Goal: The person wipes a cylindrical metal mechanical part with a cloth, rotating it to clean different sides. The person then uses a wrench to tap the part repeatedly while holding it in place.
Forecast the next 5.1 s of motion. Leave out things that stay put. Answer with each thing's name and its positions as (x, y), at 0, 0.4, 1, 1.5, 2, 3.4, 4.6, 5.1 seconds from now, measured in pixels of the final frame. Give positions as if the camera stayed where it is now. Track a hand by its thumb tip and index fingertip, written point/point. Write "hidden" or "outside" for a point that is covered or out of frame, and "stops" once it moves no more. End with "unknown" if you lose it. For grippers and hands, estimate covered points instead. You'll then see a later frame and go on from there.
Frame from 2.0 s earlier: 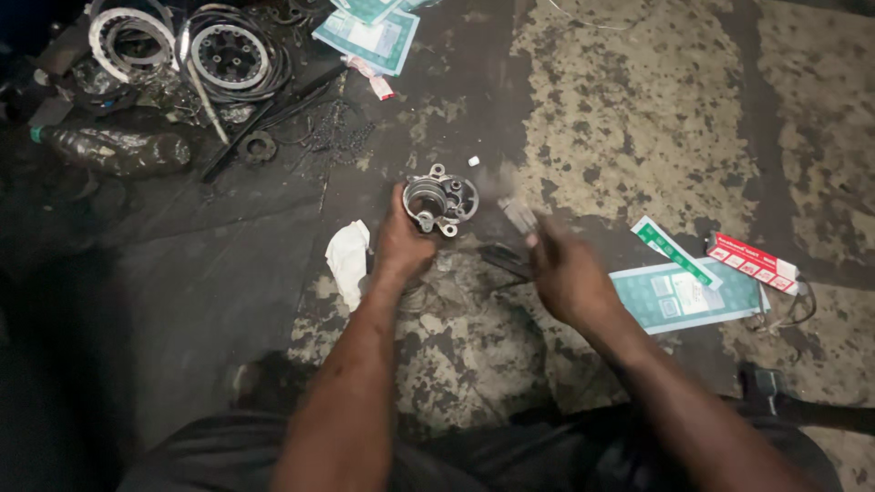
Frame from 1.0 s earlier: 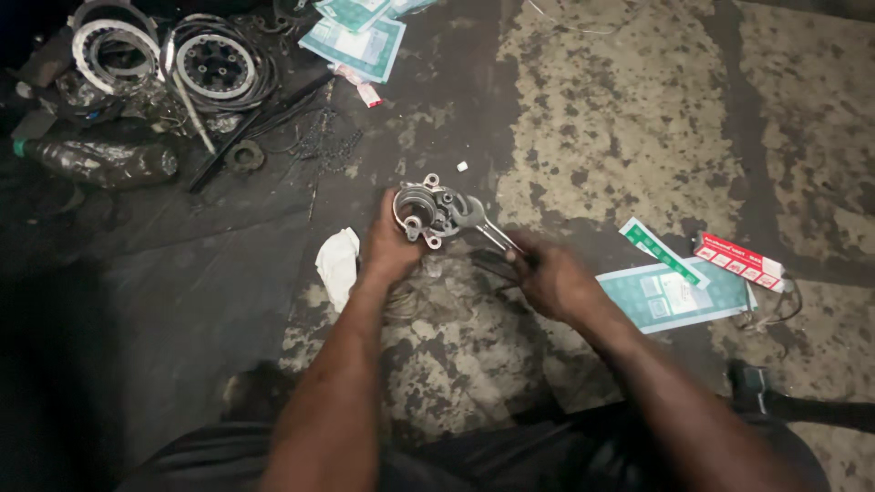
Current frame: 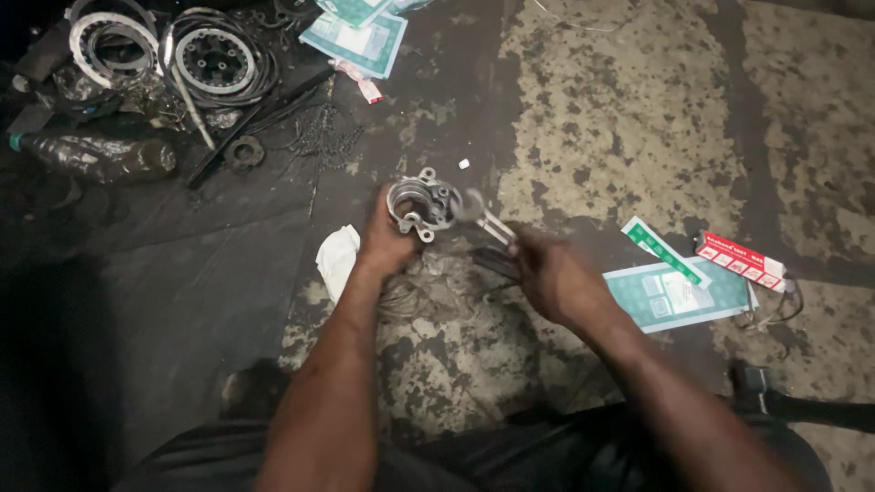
silver open-ended wrench: (507, 239) (521, 224) (520, 224) (509, 235) (535, 221) (492, 243) (491, 238) (509, 220)
right hand: (518, 246)/(514, 224) (525, 243)/(520, 222) (526, 232)/(525, 208) (518, 236)/(517, 214) (530, 222)/(534, 203) (505, 256)/(492, 218) (502, 247)/(493, 212) (507, 234)/(501, 196)

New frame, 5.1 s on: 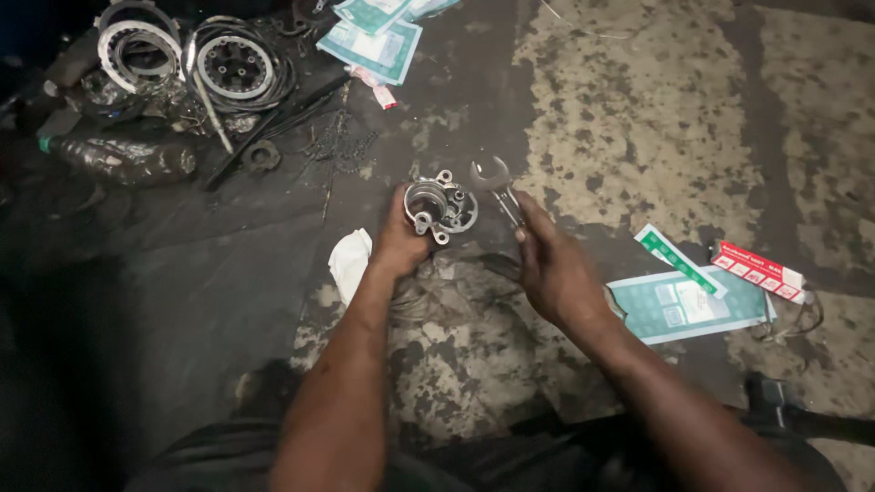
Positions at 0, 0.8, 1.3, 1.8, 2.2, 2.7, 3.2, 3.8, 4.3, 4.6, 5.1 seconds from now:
silver open-ended wrench: (520, 225) (501, 246) (501, 258) (542, 225) (502, 255) (501, 255) (534, 230) (524, 229) (511, 248) (510, 245) (545, 214)
left hand: (447, 234)/(420, 184) (450, 229)/(424, 183) (445, 231)/(426, 192) (449, 237)/(429, 188) (450, 235)/(428, 186) (448, 237)/(416, 190) (440, 218)/(420, 189) (441, 228)/(423, 198) (440, 227)/(429, 193) (436, 218)/(435, 193) (444, 226)/(427, 190)
right hand: (518, 239)/(512, 202) (511, 252)/(503, 218) (511, 256)/(502, 226) (533, 232)/(533, 208) (497, 256)/(490, 234) (501, 257)/(484, 222) (537, 245)/(535, 203) (530, 236)/(527, 199) (526, 247)/(514, 218) (520, 246)/(511, 214) (538, 225)/(534, 197)

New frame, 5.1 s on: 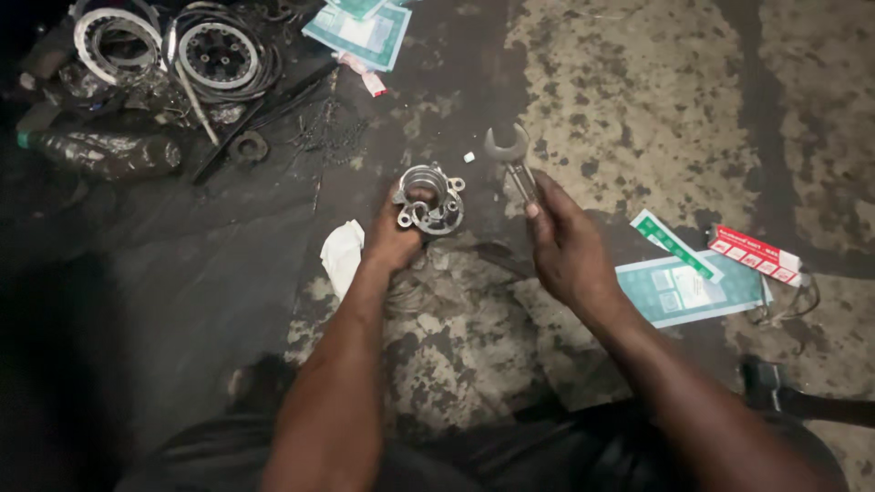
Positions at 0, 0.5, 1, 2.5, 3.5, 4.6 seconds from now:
silver open-ended wrench: (530, 202) (503, 234) (502, 232) (493, 237) (493, 241) (505, 232)
right hand: (524, 213)/(520, 185) (517, 240)/(510, 216) (513, 233)/(505, 205) (501, 259)/(486, 219) (507, 247)/(498, 213) (506, 245)/(501, 230)

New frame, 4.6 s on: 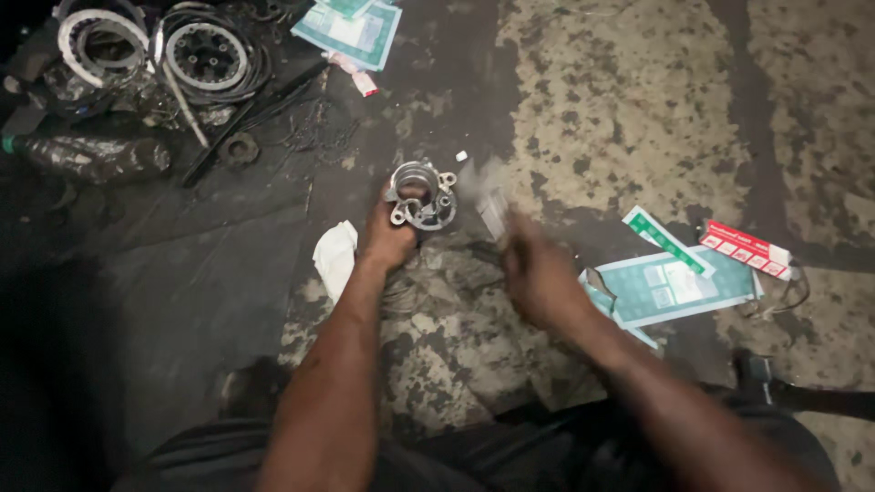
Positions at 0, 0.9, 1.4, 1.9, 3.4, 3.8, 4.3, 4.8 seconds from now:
cylindrical metal motor housing: (422, 197) (421, 195) (476, 196) (509, 212) (476, 201) (485, 195) (482, 203) (476, 202)
silver open-ended wrench: (500, 230) (487, 239) (547, 194) (555, 193) (537, 204) (593, 177) (544, 198) (585, 189)
left hand: (418, 209)/(405, 178) (418, 210)/(410, 178) (469, 221)/(458, 153) (521, 239)/(517, 184) (457, 199)/(480, 146) (460, 201)/(487, 148) (459, 201)/(481, 149) (444, 200)/(488, 154)
right hand: (502, 243)/(497, 228) (493, 261)/(485, 223) (542, 195)/(536, 170) (551, 192)/(550, 169) (544, 201)/(542, 158) (574, 186)/(589, 136) (554, 191)/(555, 151) (552, 191)/(550, 149)

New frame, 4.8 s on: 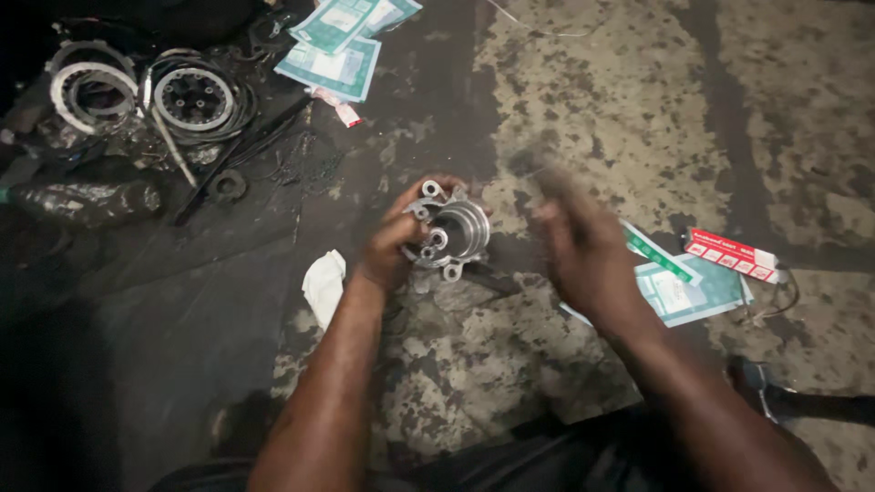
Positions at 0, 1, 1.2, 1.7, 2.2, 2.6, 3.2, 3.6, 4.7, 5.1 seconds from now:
cylindrical metal motor housing: (450, 231) (439, 252) (445, 249) (440, 248) (436, 252) (432, 249) (438, 250) (438, 243) (441, 238) (449, 240)
silver open-ended wrench: (554, 212) (521, 225) (598, 187) (530, 217) (519, 227) (529, 215) (558, 198) (535, 206) (553, 193) (496, 227)
left hand: (418, 232)/(459, 183) (409, 234)/(467, 208) (418, 231)/(474, 212) (406, 218)/(466, 200) (403, 224)/(469, 209) (398, 215)/(464, 211) (411, 224)/(470, 217) (409, 224)/(460, 203) (399, 174)/(465, 207) (404, 179)/(462, 194)
right hand: (523, 216)/(518, 175) (538, 224)/(534, 204) (566, 194)/(563, 179) (533, 221)/(532, 197) (525, 225)/(524, 204) (535, 214)/(536, 194) (546, 206)/(550, 182) (521, 218)/(528, 193) (546, 206)/(549, 174) (498, 236)/(492, 190)

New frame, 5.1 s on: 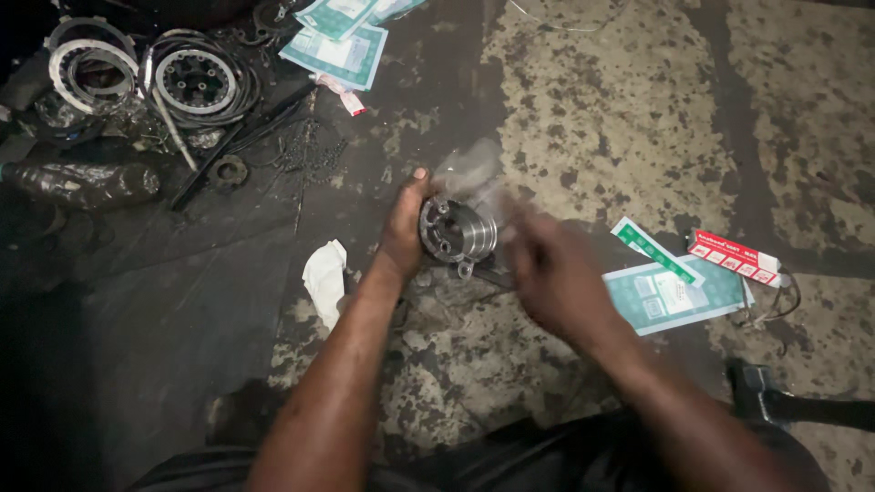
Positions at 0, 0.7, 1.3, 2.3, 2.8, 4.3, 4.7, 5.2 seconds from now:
cylindrical metal motor housing: (458, 231) (452, 229) (452, 230) (454, 234) (451, 238) (435, 196) (484, 198) (505, 213)
silver open-ended wrench: (509, 219) (496, 236) (495, 237) (508, 217) (494, 243) (534, 285) (534, 227) (564, 208)
left hand: (415, 167)/(473, 184) (406, 168)/(467, 185) (411, 167)/(471, 187) (413, 178)/(449, 180) (419, 190)/(456, 187) (395, 153)/(425, 148) (456, 174)/(477, 141) (506, 243)/(482, 163)
right hand: (510, 228)/(506, 180) (500, 236)/(495, 197) (501, 237)/(493, 197) (508, 222)/(502, 179) (501, 234)/(495, 196) (533, 287)/(538, 276) (526, 204)/(519, 223) (570, 177)/(532, 188)

